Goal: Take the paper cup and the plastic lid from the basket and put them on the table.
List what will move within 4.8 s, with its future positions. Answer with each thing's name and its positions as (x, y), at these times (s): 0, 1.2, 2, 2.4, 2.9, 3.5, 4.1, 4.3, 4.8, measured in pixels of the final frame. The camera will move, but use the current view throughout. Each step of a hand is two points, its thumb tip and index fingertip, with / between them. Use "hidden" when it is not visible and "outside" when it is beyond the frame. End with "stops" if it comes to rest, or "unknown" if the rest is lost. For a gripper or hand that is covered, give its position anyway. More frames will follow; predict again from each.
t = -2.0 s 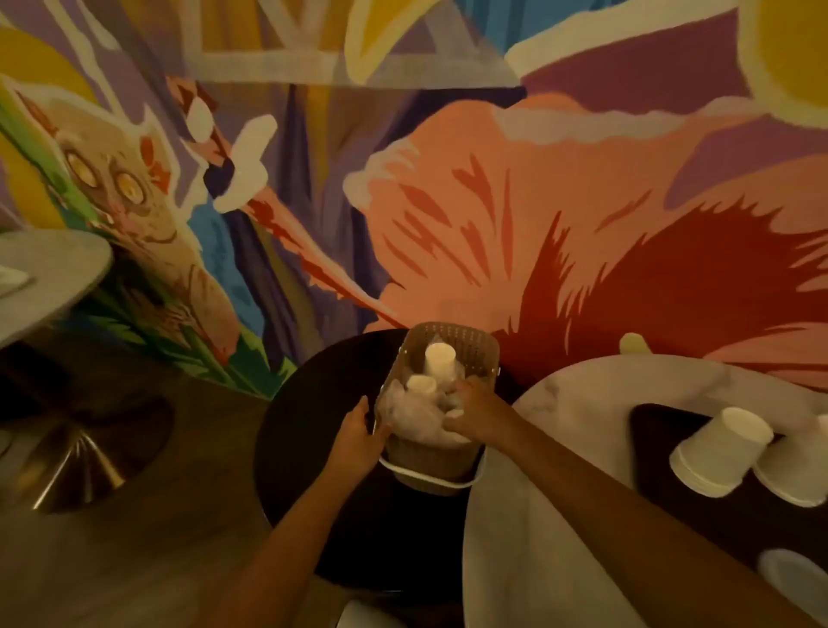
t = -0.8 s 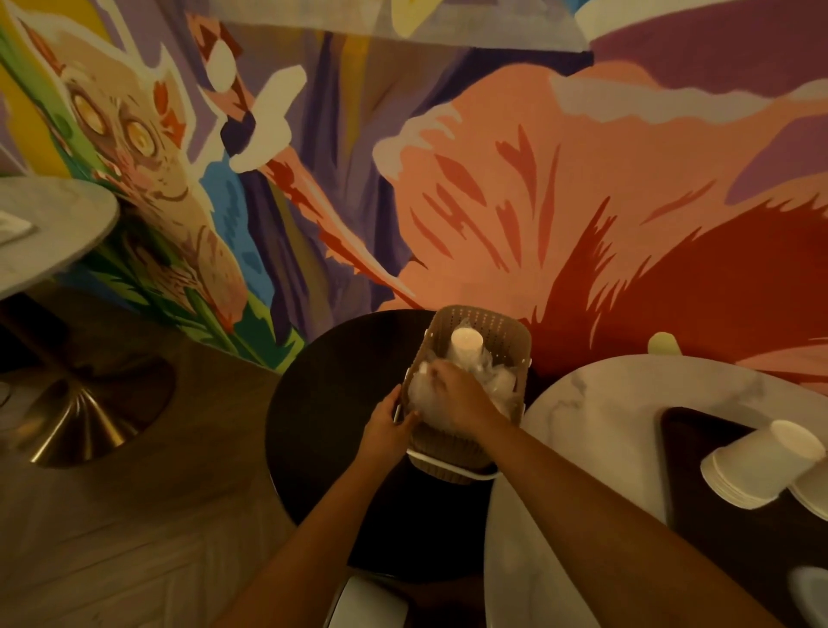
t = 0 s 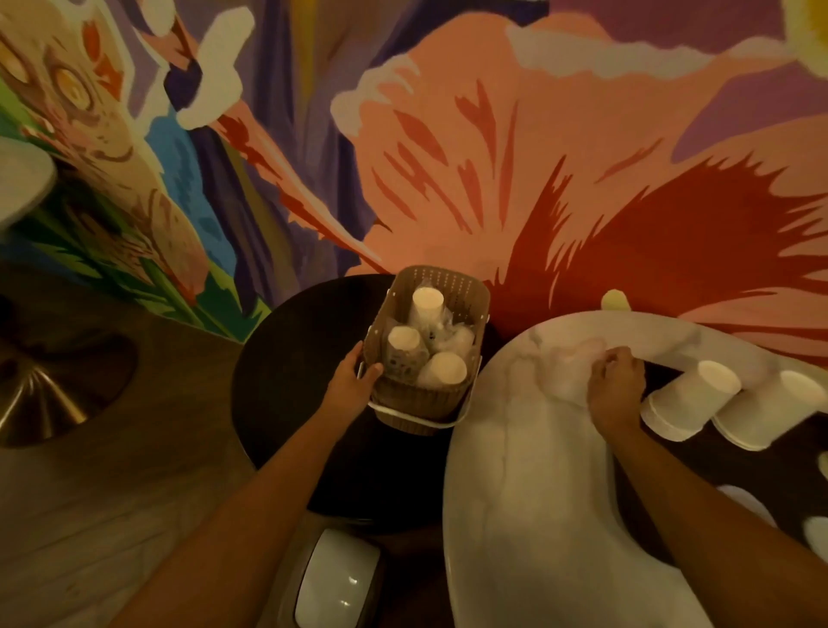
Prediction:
bagged plastic lids: (572, 372) (552, 374) stops
wrapped stack of white paper cups: (442, 372) (431, 375) (531, 347) (588, 457) (579, 464) (601, 435) stops
stack of patterned paper cups: (404, 351) (404, 351) (404, 351) (404, 351) (404, 351) (404, 351) (405, 368) (435, 347) (543, 484)
left hand: (382, 362)/(359, 340) (379, 359)/(364, 340) (377, 377)/(364, 364) (371, 381)/(357, 368) (372, 383)/(352, 355) (382, 395)/(362, 345) (385, 393)/(362, 347) (384, 394)/(364, 349) (384, 394)/(357, 351)
right hand: (601, 357)/(606, 359) (408, 377)/(430, 361) (544, 283)/(563, 260) (561, 389)/(578, 373) (550, 404)/(574, 392) (391, 369)/(401, 328) (395, 367)/(408, 328) (429, 348)/(452, 288) (522, 505)/(529, 415)

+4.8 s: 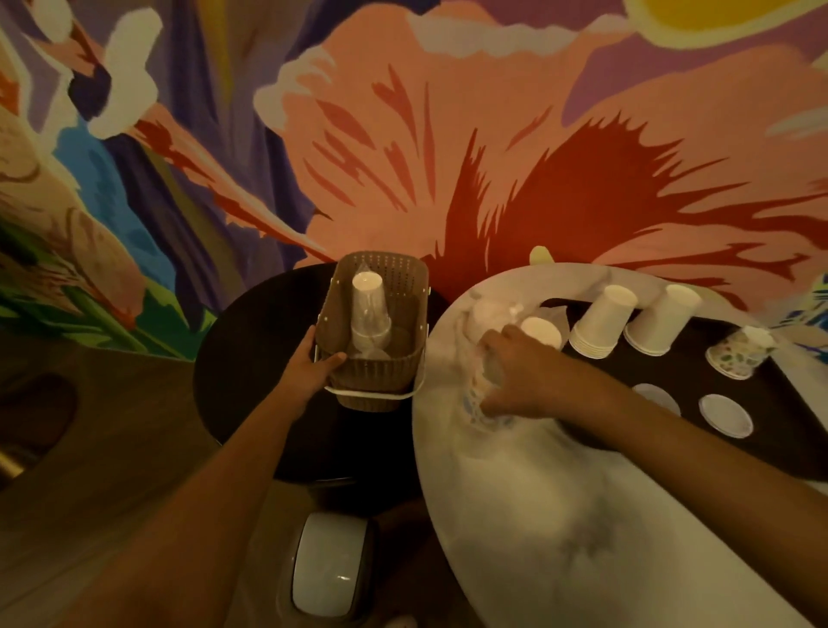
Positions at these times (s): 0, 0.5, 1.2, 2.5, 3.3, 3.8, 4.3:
stack of patterned paper cups: (488, 392) (498, 427) (496, 436) stops
stack of white paper cups: (370, 306) (370, 306) (364, 305) (452, 302) (499, 525) (516, 518) (516, 518)
right hand: (471, 405)/(468, 337) (469, 425)/(469, 364) (351, 300)/(367, 262) (453, 301)/(457, 210) (498, 551)/(484, 459) (435, 391)/(443, 336) (362, 355)/(372, 333)

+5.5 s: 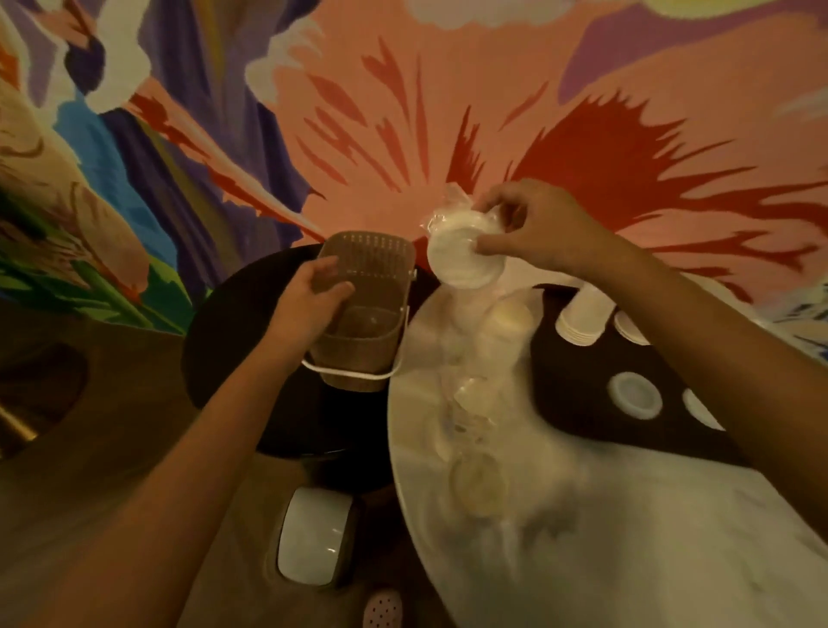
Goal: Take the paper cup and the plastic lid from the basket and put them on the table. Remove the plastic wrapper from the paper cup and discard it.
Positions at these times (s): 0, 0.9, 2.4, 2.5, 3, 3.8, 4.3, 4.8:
stack of white paper cups: (477, 486) (477, 486) (483, 503) (476, 502) (625, 493) (749, 555) (706, 524) (754, 497)
bagged white plastic lids: (464, 247) (651, 512) (572, 469) (574, 471) (579, 469) (588, 465) stops
clear plastic wrapper: hidden hidden hidden hidden (649, 503) (786, 562) (807, 510) (809, 464)
left hand: (351, 278)/(338, 255) (682, 556)/(638, 472) (557, 493)/(458, 424) (528, 501)/(462, 438) (636, 488)/(587, 462) (812, 622)/(807, 499) (769, 581)/(754, 455) (819, 541)/(795, 417)
right hand: (469, 244)/(469, 212) (659, 525)/(661, 478) (587, 445)/(582, 422) (587, 447)/(581, 428) (699, 499)/(666, 470) (782, 544)/(745, 530) outside outside/(794, 453)

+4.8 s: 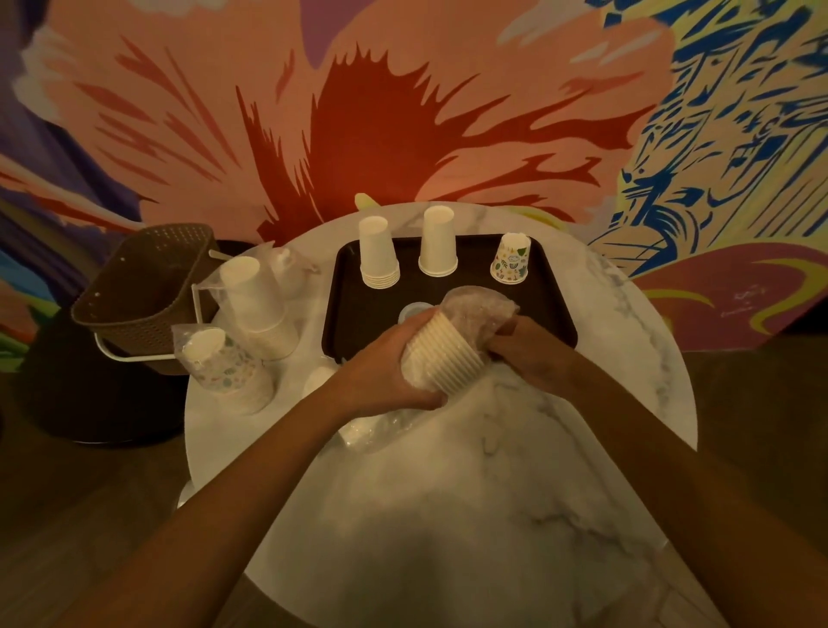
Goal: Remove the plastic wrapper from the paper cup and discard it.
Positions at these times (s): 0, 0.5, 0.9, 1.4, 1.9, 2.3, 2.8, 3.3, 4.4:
stack of white paper cups: (417, 375) (396, 363) (403, 388) (503, 377) (566, 372) (555, 392) stops
clear plastic wrapper: (455, 339) (455, 321) (462, 337) (513, 360) (575, 335) (587, 326) (590, 269) (591, 183) outside
left hand: (447, 396)/(437, 303) (427, 385)/(415, 293) (441, 387)/(432, 319) (485, 346)/(510, 356) (536, 350)/(548, 327) (563, 315)/(569, 300) (584, 334)/(547, 263) (545, 264)/(552, 252) outside
right hand: (477, 338)/(464, 335) (538, 299)/(532, 302) (553, 328)/(569, 296) (511, 415)/(542, 334) (544, 382)/(568, 332) (562, 336)/(579, 308) (594, 248)/(591, 256) (593, 147)/(588, 152) (62, 226)/(64, 232)

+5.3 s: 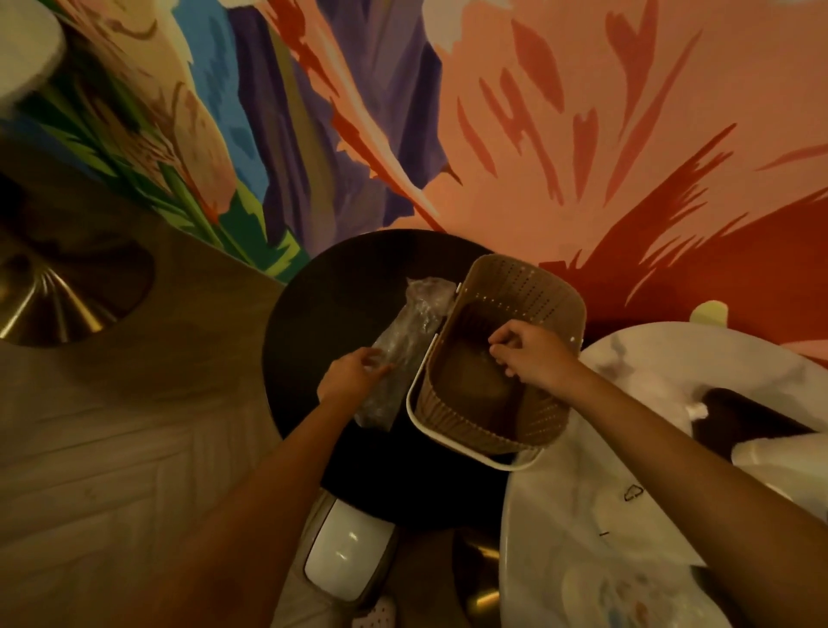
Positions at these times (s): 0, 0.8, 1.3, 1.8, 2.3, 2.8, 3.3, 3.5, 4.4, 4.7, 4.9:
stack of patterned paper cups: (627, 598) (627, 598) (652, 607) outside outside outside outside outside outside outside outside
clear plastic wrapper: (405, 350) (375, 385) stops
clear plastic wrapper: hidden hidden (667, 619) outside outside outside outside outside outside outside outside
left hand: (392, 363)/(379, 350) (679, 603)/(668, 504) outside/(665, 573) outside outside outside outside outside outside outside outside
right hand: (487, 344)/(485, 344) (745, 487)/(731, 472) outside outside outside outside outside outside outside outside outside

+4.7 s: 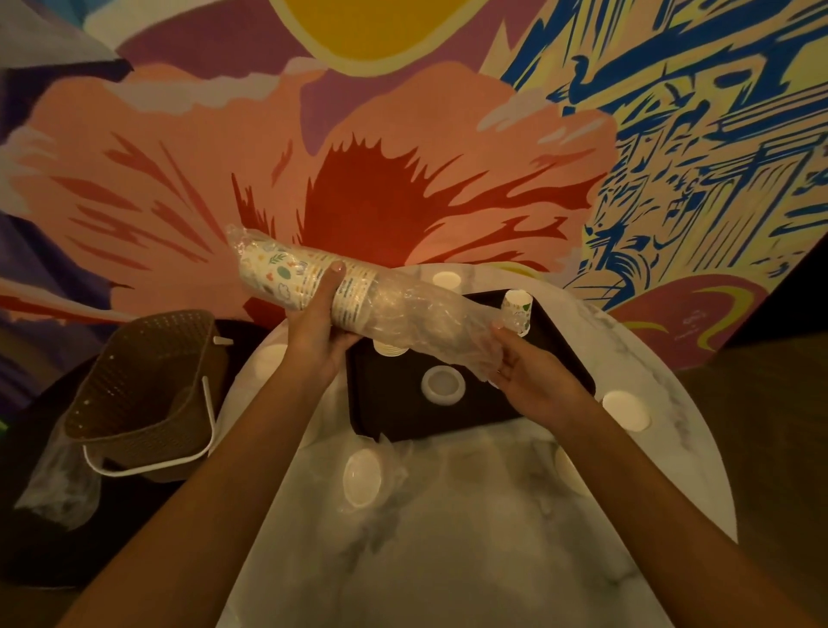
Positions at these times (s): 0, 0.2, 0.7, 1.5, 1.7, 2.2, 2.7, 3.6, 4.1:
stack of patterned paper cups: (308, 281) (312, 286) (411, 320) (527, 419) (542, 489) stops
clear plastic wrapper: (382, 306) (385, 311) (435, 359) (548, 399) (562, 406) (570, 394) (534, 289) outside (66, 426)
left hand: (345, 272)/(322, 276) (348, 276)/(323, 279) (456, 358)/(400, 313) (571, 428)/(527, 341) (578, 430)/(538, 345) (565, 445)/(552, 412) (499, 351)/(515, 350) outside (25, 415)/(26, 403)
right hand: (490, 326)/(483, 327) (491, 338)/(477, 338) (537, 328)/(547, 320) (559, 373)/(567, 345) (579, 365)/(584, 354) (590, 329)/(606, 325) (544, 137)/(583, 118) (109, 299)/(132, 281) (113, 351)/(127, 338)

